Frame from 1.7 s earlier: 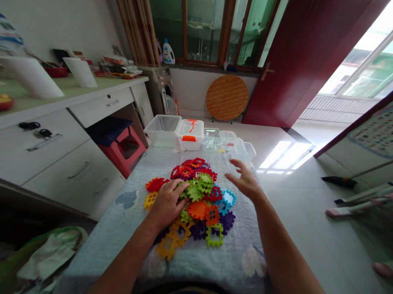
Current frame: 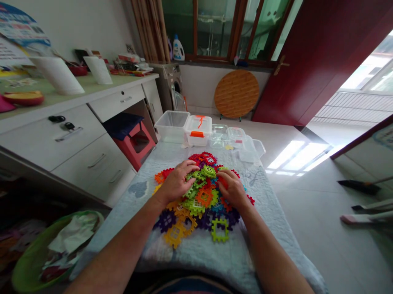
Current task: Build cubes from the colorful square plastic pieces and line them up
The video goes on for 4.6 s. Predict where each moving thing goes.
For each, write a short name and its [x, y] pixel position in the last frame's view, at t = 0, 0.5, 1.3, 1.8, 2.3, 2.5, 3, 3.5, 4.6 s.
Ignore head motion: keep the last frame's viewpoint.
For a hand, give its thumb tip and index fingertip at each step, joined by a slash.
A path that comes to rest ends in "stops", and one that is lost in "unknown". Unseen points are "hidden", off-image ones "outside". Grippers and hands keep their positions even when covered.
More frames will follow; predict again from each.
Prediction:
pile of colorful square plastic pieces: [201, 196] [200, 195] [197, 194] [198, 193] [198, 196] [198, 198] [197, 201] [198, 198] [195, 201]
left hand: [194, 178]/[200, 170] [190, 234]/[197, 190] [197, 220]/[196, 185] [205, 201]/[207, 182] [185, 199]/[183, 181] [186, 236]/[182, 195] [193, 237]/[190, 197] [191, 228]/[188, 201] [193, 178]/[190, 155]
right hand: [219, 183]/[214, 176] [211, 194]/[213, 174] [204, 192]/[208, 167] [210, 183]/[208, 164] [200, 155]/[203, 157] [188, 159]/[194, 150] [197, 170]/[195, 168] [205, 181]/[201, 181] [200, 184]/[200, 160]

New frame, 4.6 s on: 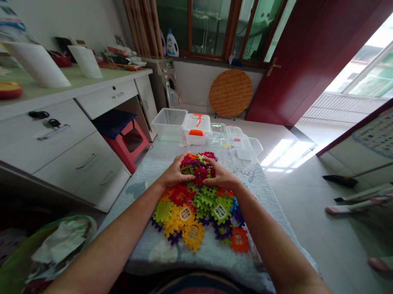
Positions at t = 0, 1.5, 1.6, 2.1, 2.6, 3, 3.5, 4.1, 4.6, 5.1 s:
pile of colorful square plastic pieces: [198, 200] [198, 189] [198, 188] [199, 186] [199, 194] [198, 196] [197, 198] stops
left hand: [195, 177]/[191, 153] [196, 228]/[194, 189] [197, 227]/[195, 189] [194, 185]/[191, 165] [185, 170]/[183, 162] [199, 159]/[192, 151] [206, 156]/[204, 152] [185, 189]/[191, 187] [181, 176]/[180, 179] [207, 173]/[208, 163]
right hand: [203, 183]/[201, 159] [216, 210]/[210, 188] [216, 209]/[209, 189] [211, 179]/[208, 171] [202, 164]/[210, 162] [204, 152]/[209, 152] [205, 161]/[201, 157] [229, 174]/[226, 170] [223, 175]/[221, 176] [231, 172]/[230, 172]

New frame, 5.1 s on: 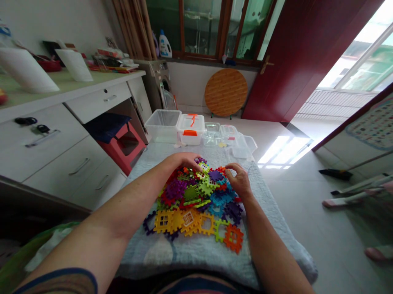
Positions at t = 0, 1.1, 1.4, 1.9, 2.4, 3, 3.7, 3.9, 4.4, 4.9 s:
solid purple square piece: hidden hidden hidden [218, 175] [222, 172] [239, 170] [243, 168] stops
purple square window piece: hidden hidden hidden hidden hidden [233, 212] [233, 212] [233, 212] [228, 212] [236, 202]
left hand: [201, 173]/[203, 163] [167, 215]/[167, 192] [169, 237]/[166, 200] [172, 210]/[164, 182] [196, 160]/[193, 161] [175, 190]/[174, 169] [167, 222]/[161, 191] [167, 220]/[161, 190] [165, 214]/[160, 190] [165, 214]/[159, 190]
right hand: [226, 170]/[224, 170] [226, 172]/[224, 171] [223, 175]/[221, 167] [219, 179]/[217, 174] [225, 178]/[222, 167] [241, 176]/[237, 164] [244, 174]/[239, 165] [245, 173]/[240, 165] [234, 216]/[237, 216] [240, 196]/[238, 197]

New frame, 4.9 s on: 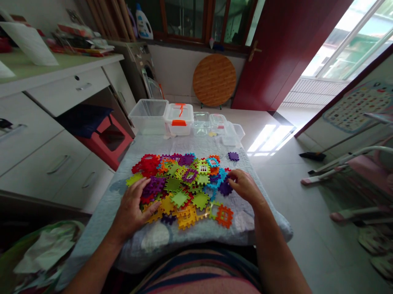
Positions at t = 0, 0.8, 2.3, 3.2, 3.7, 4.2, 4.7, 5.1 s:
purple square window piece: [226, 186] [229, 172] [230, 169] [230, 169] [235, 155] stops
right hand: [230, 180]/[228, 181] [226, 196]/[226, 184] [224, 174]/[229, 164] [233, 177]/[224, 162] [236, 161]/[234, 152] [236, 163]/[230, 153] [239, 162]/[231, 153] [240, 161]/[231, 149]

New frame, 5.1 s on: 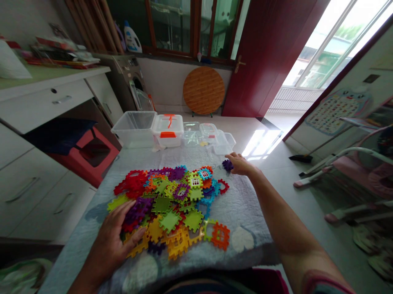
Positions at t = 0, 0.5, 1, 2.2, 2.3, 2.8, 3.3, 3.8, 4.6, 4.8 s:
green square window piece: [195, 181] [195, 181] [195, 181] [195, 181] [195, 181] [192, 185] [201, 185] [230, 188] stops
green square window piece: hidden hidden hidden hidden hidden hidden [190, 179] [190, 179] [188, 175] [202, 166]
right hand: [233, 171]/[224, 158] [206, 171]/[203, 167] [220, 167]/[216, 164] [220, 194]/[215, 184] [220, 194]/[214, 183] [204, 195]/[195, 184] [209, 192]/[197, 176] [233, 191]/[224, 177] [192, 181]/[183, 170] [206, 174]/[201, 162]

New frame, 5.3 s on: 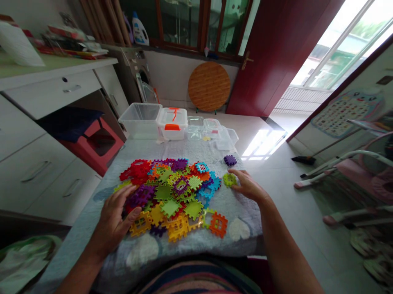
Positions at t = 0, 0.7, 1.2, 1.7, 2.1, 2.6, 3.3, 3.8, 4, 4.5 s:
green square window piece: [230, 181] [230, 181] [220, 159] stops
green square window piece: [230, 179] [230, 180] [220, 158] stops
light blue square window piece: [201, 167] [201, 167] [201, 167] [201, 167] [201, 167] [201, 167] [203, 167] [199, 169] [193, 173] hidden
right hand: [234, 186]/[227, 173] [232, 188]/[226, 176] [222, 165]/[216, 155] [233, 165]/[226, 154] [232, 166]/[227, 157] [220, 167]/[214, 159] [205, 175]/[198, 164] [199, 174]/[198, 165] [197, 177]/[196, 172] [181, 193]/[178, 187]

